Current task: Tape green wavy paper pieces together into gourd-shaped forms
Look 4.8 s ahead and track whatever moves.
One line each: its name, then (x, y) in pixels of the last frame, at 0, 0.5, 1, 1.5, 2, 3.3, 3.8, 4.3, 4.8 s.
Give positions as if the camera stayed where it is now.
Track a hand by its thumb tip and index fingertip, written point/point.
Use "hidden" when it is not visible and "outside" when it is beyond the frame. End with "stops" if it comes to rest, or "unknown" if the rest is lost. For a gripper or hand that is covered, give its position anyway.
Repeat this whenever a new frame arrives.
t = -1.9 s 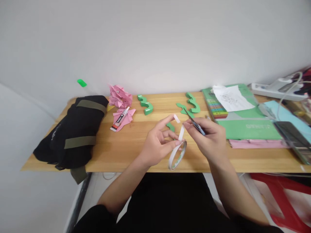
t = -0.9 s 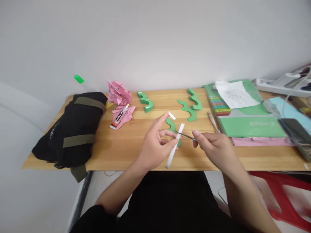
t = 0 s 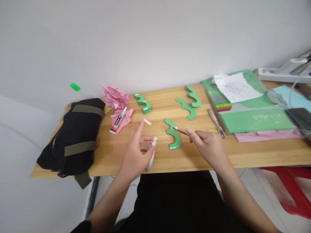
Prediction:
white tape roll: (150, 157) (138, 137) (133, 138) stops
blue-handled thread snips: (186, 133) (187, 140) (183, 145) (190, 160) (190, 158) (188, 139) (187, 138) (186, 137) (186, 136)
small white tape strip: (147, 122) (133, 118) (131, 115) (168, 126) (166, 119) (166, 112) stops
small white tape strip: (176, 128) (178, 132) (174, 138) (177, 152) (175, 143) (180, 127) stops
left hand: (156, 144)/(144, 119) (145, 136)/(132, 116) (144, 135)/(135, 114) (176, 149)/(163, 113) (178, 144)/(160, 106) (179, 129)/(159, 104) stops
right hand: (186, 129)/(192, 145) (189, 137)/(189, 145) (186, 144)/(187, 149) (191, 164)/(199, 159) (190, 157)/(199, 163) (192, 140)/(185, 152) (191, 139)/(184, 150) stops

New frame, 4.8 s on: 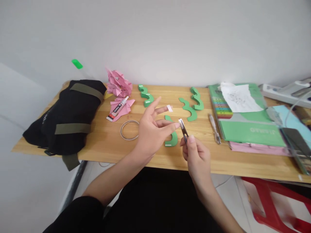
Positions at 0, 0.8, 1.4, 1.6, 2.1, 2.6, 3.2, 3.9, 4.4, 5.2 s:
blue-handled thread snips: (185, 135) (185, 133) (183, 133) (183, 134) (182, 136) (181, 140) (183, 141) (199, 133) (193, 132) (184, 163)
small white tape strip: (170, 109) (169, 108) (168, 109) (167, 108) (168, 109) (155, 100) (164, 108) (165, 108) (168, 110) (175, 125)
small white tape strip: (181, 123) (180, 123) (177, 124) (176, 125) (175, 127) (173, 134) (173, 135) (174, 136) (175, 136) (177, 141)
small white tape strip: hidden hidden hidden hidden hidden (166, 110) (172, 119) (174, 122) (174, 119) (174, 129)
left hand: (180, 125)/(163, 96) (178, 124)/(163, 96) (176, 125)/(160, 97) (175, 125)/(159, 95) (175, 128)/(160, 95) (166, 123)/(153, 92) (173, 135)/(165, 100) (173, 136)/(168, 102) (176, 134)/(172, 105) (177, 135)/(176, 140)
right hand: (189, 137)/(180, 148) (187, 137)/(184, 151) (185, 136)/(183, 150) (185, 137)/(183, 151) (184, 138)/(188, 154) (182, 142)/(182, 151) (182, 143)/(183, 144) (190, 135)/(184, 137) (178, 135)/(180, 140) (189, 145)/(178, 144)

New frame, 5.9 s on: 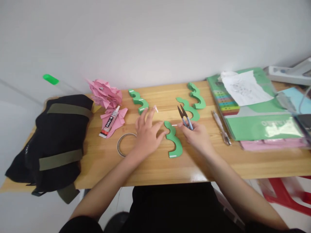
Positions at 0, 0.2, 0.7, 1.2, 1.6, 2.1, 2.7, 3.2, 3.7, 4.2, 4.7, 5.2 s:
blue-handled thread snips: (186, 120) (183, 119) (181, 132) (179, 132) (179, 132) (179, 133) (179, 134) (182, 131) (193, 126) (190, 124) (180, 115) (174, 118)
small white tape strip: (156, 109) (157, 111) (159, 112) (160, 113) (160, 114) (160, 114) (157, 114) (157, 114) (166, 119) (169, 120) (157, 115) (158, 112)
small white tape strip: (175, 126) (172, 123) (170, 137) stops
left hand: (164, 131)/(163, 124) (167, 134)/(165, 123) (166, 134)/(167, 127) (166, 135)/(167, 127) (166, 135)/(168, 127) (168, 136)/(169, 126) (168, 137)/(165, 122) (167, 137)/(166, 123) (163, 137)/(163, 115) (166, 142)/(166, 118) (160, 131)/(162, 123) (165, 134)/(164, 123)
right hand: (178, 124)/(180, 129) (174, 122)/(175, 126) (172, 135)/(176, 141) (172, 136)/(175, 142) (173, 137)/(175, 141) (173, 137)/(175, 141) (172, 137)/(177, 142) (176, 137)/(181, 136) (184, 130)/(184, 135) (178, 129)/(182, 137) (175, 120)/(180, 125) (169, 123)/(173, 127)

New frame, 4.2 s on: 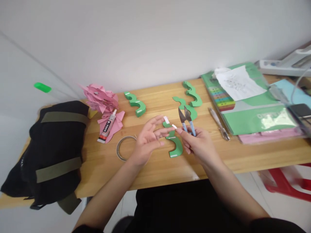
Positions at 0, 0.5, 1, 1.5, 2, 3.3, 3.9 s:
blue-handled thread snips: (188, 122) (178, 114) (171, 117) (170, 118) (170, 119) (197, 121) (204, 137)
small white tape strip: (166, 120) (155, 116) (155, 113) (157, 114) (158, 114) (155, 113) (187, 167)
small white tape strip: (175, 127) (170, 121) (165, 124) stops
left hand: (166, 142)/(163, 118) (159, 131)/(161, 124) (164, 134)/(162, 123) (164, 133)/(164, 124) (164, 134)/(165, 125) (164, 132)/(164, 121) (177, 171)/(180, 149)
right hand: (176, 128)/(181, 136) (173, 119)/(178, 124) (167, 122)/(172, 127) (167, 122)/(171, 126) (166, 124)/(173, 127) (198, 126)/(196, 122) (204, 145)/(204, 135)

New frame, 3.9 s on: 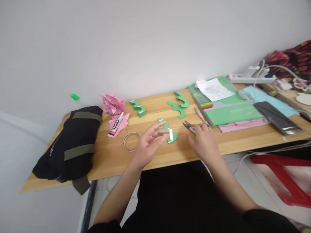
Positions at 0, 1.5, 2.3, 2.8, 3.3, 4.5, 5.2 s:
blue-handled thread snips: (191, 128) (191, 127) (194, 131) (192, 126) (185, 131) stops
small white tape strip: (171, 134) (174, 132) (174, 122) (169, 117) (169, 115) (172, 119) (172, 120)
left hand: (165, 137)/(166, 123) (172, 133)/(174, 134) (174, 123)/(173, 126) (169, 119)/(167, 121) (170, 116)/(168, 119) (173, 120)/(171, 121) (173, 121)/(170, 123)
right hand: (191, 133)/(191, 126) (177, 134)/(173, 135) (197, 135)/(195, 128) (191, 132)/(190, 135) (188, 129)/(185, 143) (185, 127)/(185, 141) (184, 128)/(191, 144)

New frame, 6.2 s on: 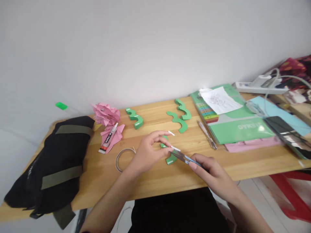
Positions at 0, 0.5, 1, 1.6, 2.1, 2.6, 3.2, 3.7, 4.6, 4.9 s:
blue-handled thread snips: (187, 159) (189, 162) (201, 143) hidden hidden (201, 149) stops
small white tape strip: (175, 148) (179, 152) (167, 130) hidden hidden (166, 149) (172, 133) (176, 130) (175, 133) (175, 133)
small white tape strip: (171, 133) (176, 137) (160, 123) (161, 134) (151, 141) (155, 144) (163, 127) (163, 123) (167, 127) (167, 127)
left hand: (172, 149)/(172, 135) (176, 150)/(175, 139) (163, 132)/(160, 125) (171, 161)/(162, 135) (165, 163)/(152, 143) (161, 162)/(156, 147) (167, 142)/(164, 128) (166, 140)/(164, 124) (167, 141)/(168, 124) (167, 141)/(169, 125)
right hand: (188, 163)/(193, 173) (190, 165)/(199, 176) (199, 147)/(202, 148) (182, 127)/(183, 128) (178, 128)/(179, 126) (169, 144)/(173, 149) (175, 131)/(176, 132) (178, 129)/(181, 132) stops

